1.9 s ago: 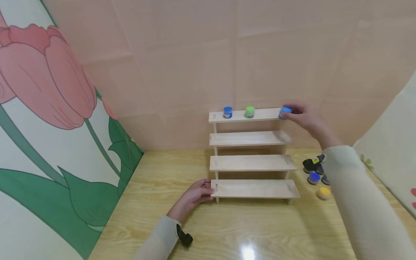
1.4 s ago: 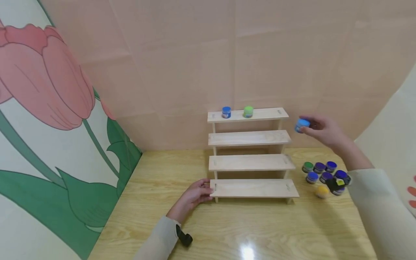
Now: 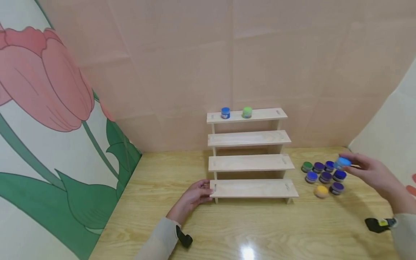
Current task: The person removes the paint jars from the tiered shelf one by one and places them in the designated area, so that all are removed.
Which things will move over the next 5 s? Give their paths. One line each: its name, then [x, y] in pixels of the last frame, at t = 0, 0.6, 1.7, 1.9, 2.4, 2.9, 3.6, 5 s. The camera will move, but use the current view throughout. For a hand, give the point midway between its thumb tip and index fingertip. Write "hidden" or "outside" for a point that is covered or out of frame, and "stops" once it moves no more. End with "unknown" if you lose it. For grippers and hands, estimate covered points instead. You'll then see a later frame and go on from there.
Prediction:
light blue paint jar: [343, 164] [352, 177] [352, 186] stops
right hand: [348, 161] [357, 172] [360, 183] [360, 183] [360, 167] [340, 144] [315, 121] [268, 107]

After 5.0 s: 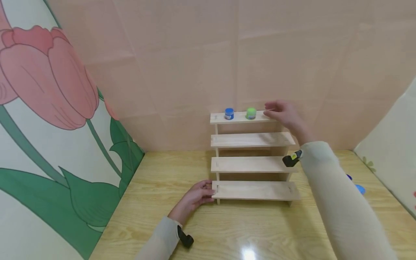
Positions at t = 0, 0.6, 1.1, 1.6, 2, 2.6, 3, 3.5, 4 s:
light green paint jar: [251, 113] [251, 113] [251, 113] [255, 114] [271, 115] [295, 128] [313, 141] [330, 156] [343, 172]
right hand: [272, 108] [261, 106] [256, 109] [260, 110] [274, 112] [299, 125] [316, 136] [334, 153] [347, 168]

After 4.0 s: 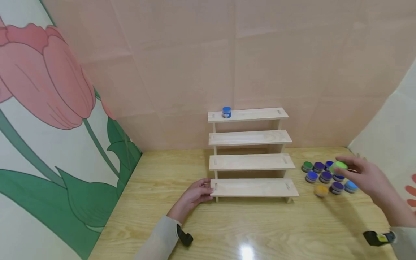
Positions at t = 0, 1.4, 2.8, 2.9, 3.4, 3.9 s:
light green paint jar: [339, 168] [333, 206] stops
right hand: [343, 165] [338, 203] [316, 164] [311, 158] [294, 140] [280, 126]

